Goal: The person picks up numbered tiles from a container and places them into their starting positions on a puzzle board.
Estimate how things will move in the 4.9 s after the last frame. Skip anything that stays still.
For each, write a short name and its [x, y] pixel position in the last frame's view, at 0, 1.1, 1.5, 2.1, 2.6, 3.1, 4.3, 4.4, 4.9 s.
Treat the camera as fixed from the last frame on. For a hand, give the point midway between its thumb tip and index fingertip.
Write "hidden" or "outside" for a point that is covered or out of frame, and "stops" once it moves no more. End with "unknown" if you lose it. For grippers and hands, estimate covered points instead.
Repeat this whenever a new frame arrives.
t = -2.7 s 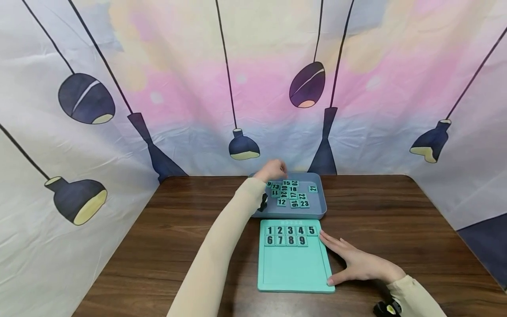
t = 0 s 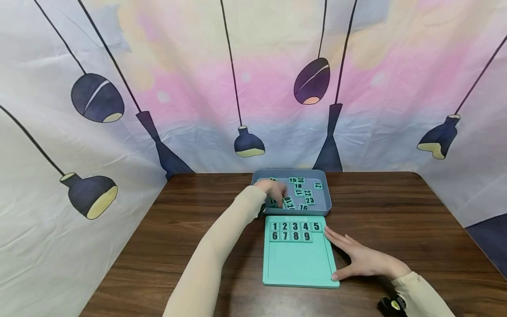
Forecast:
green number 10 tile: [287, 201] [292, 196] [293, 193] [312, 206] [316, 227] [318, 234] stops
left hand: [277, 202] [285, 199] [287, 195] [305, 208] [311, 229] [313, 235] [313, 240] [311, 240] [293, 215]

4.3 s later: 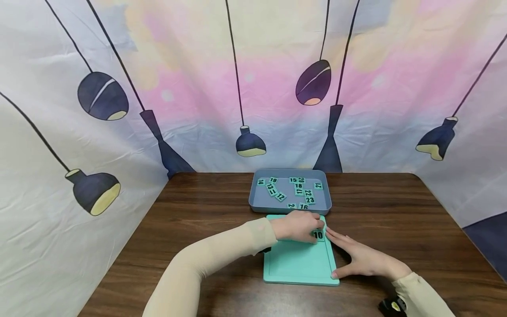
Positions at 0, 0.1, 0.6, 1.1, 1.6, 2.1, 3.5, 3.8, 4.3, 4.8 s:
green number 11 tile: [273, 193] [273, 193] [273, 194] [273, 194] [273, 195] [274, 196] [274, 194] [275, 187] [269, 179] [267, 210]
left hand: [313, 239] [311, 238] [293, 214] [275, 192] [270, 199] [271, 202] [269, 196] [271, 190] [265, 181] [266, 213]

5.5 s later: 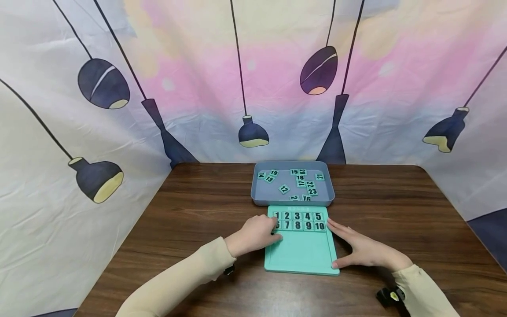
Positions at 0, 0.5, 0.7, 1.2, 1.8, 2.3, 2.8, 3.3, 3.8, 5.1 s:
green number 11 tile: [272, 222] [275, 238] stops
green number 12 tile: [284, 189] [284, 189] [284, 189] [284, 189] [284, 189] [284, 189] [284, 189] [283, 188] [282, 181] [288, 235]
left hand: [271, 236] [269, 241] [268, 240] [269, 237] [269, 219] [272, 175] [279, 187] [279, 192] [277, 183] [282, 239]

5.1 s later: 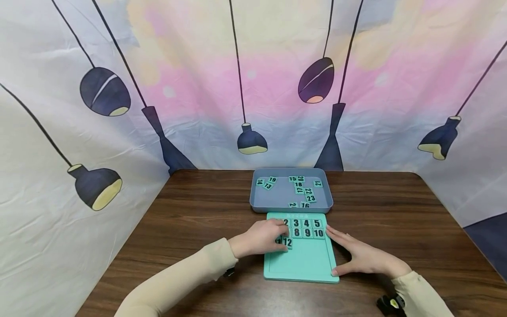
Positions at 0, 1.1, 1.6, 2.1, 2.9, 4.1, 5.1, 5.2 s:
green number 13 tile: [268, 185] [268, 185] [268, 185] [268, 185] [268, 185] hidden [289, 203] [293, 213]
left hand: [282, 246] [280, 245] [278, 243] [276, 198] [265, 166] [263, 185] [284, 199] [289, 211]

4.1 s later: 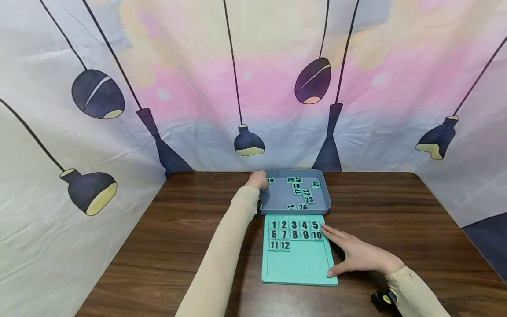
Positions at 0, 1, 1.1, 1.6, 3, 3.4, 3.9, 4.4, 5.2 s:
green number 13 tile: hidden [287, 205] [291, 215] [296, 243] stops
green number 14 tile: [257, 184] [257, 184] [257, 184] [257, 184] [257, 184] hidden hidden hidden [273, 187]
left hand: [261, 187] [282, 201] [286, 213] [293, 239] [278, 213] [265, 176] [260, 179] unknown

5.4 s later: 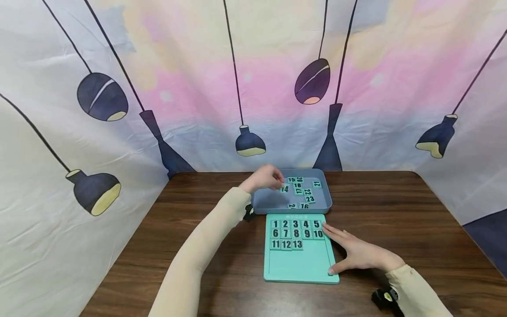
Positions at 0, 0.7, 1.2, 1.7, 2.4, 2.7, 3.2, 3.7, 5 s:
green number 14 tile: [284, 188] [307, 238] [310, 242] stops
green number 15 tile: [292, 180] [292, 180] [292, 180] [292, 180] [292, 180] [292, 180] [292, 180] [292, 179] [308, 191]
left hand: [278, 186] [302, 234] [302, 240] [300, 242] [293, 200] [286, 176] [286, 176] [285, 181] [302, 191]

